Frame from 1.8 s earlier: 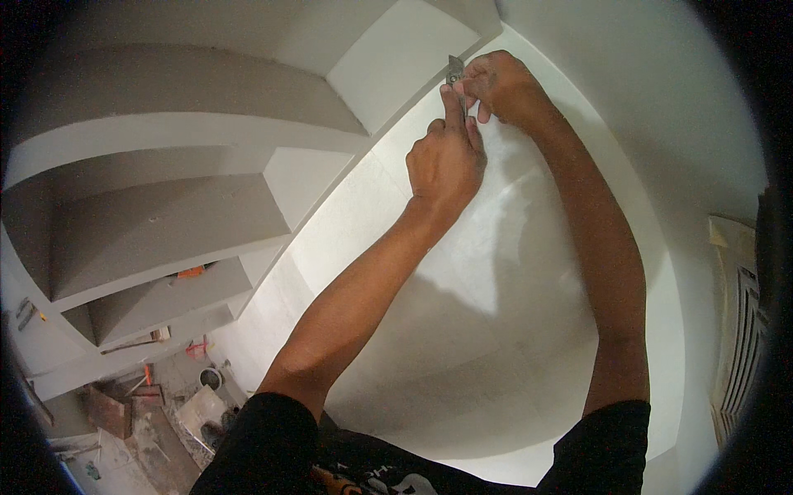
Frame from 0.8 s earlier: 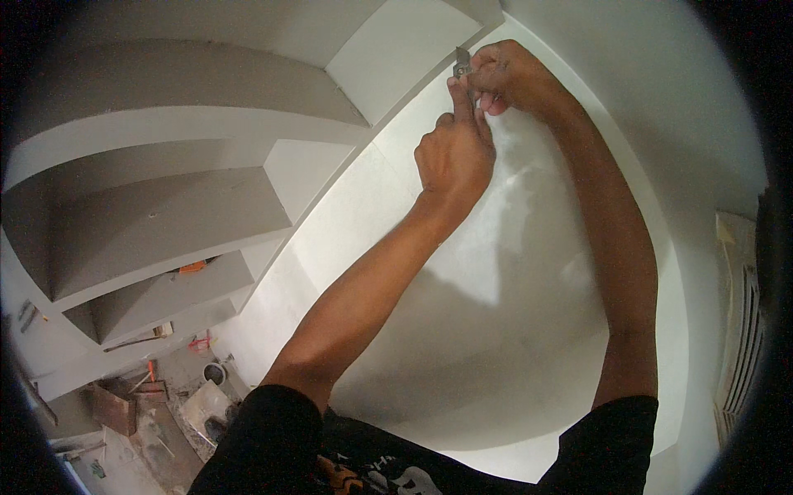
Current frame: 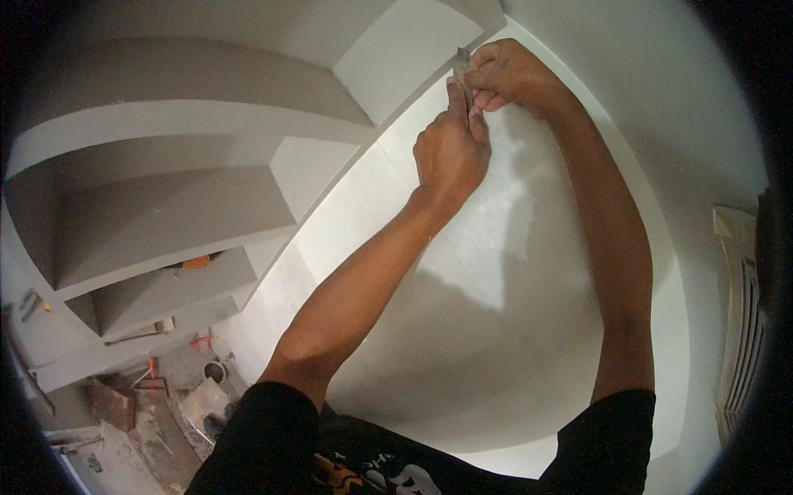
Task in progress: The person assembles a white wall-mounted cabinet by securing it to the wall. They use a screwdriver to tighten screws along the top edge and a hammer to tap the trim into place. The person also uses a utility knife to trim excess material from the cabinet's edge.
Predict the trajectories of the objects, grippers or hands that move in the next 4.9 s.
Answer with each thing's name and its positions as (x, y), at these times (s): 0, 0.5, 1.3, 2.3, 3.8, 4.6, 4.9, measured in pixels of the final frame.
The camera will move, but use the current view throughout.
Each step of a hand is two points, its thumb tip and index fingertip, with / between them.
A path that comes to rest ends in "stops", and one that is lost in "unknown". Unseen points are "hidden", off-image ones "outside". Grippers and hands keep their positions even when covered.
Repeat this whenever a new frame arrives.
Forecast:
metal utility knife: (465, 82) (463, 81) (459, 85) (396, 111) (461, 88) stops
left hand: (480, 112)/(449, 85) (477, 107)/(446, 82) (474, 110)/(443, 86) (415, 135)/(385, 110) (475, 115)/(443, 90) stops
right hand: (462, 80)/(471, 81) (458, 78)/(466, 75) (455, 80)/(465, 81) (455, 76)/(437, 61) (463, 82)/(468, 91) stops

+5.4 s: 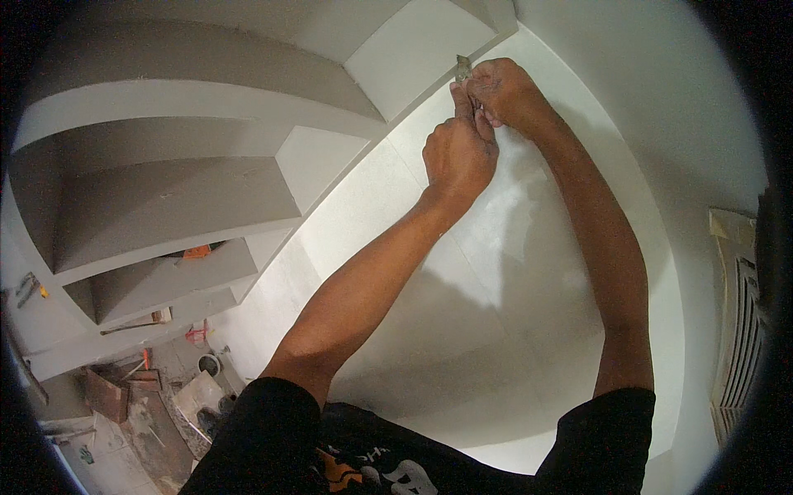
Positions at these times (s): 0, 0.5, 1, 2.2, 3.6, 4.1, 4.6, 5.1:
metal utility knife: (467, 89) (466, 89) (462, 99) (450, 104) (453, 105) (453, 102) (447, 109) (452, 104)
left hand: (483, 121)/(455, 94) (482, 118)/(453, 92) (477, 125)/(449, 99) (468, 128)/(437, 102) (466, 137)/(443, 108) (467, 133)/(439, 105) (460, 140)/(432, 110) (464, 136)/(439, 104)
right hand: (468, 90)/(474, 91) (465, 89)/(474, 91) (464, 102)/(471, 95) (449, 93)/(459, 108) (455, 107)/(462, 117) (452, 96)/(460, 111) (442, 105)/(455, 116) (453, 102)/(460, 111)

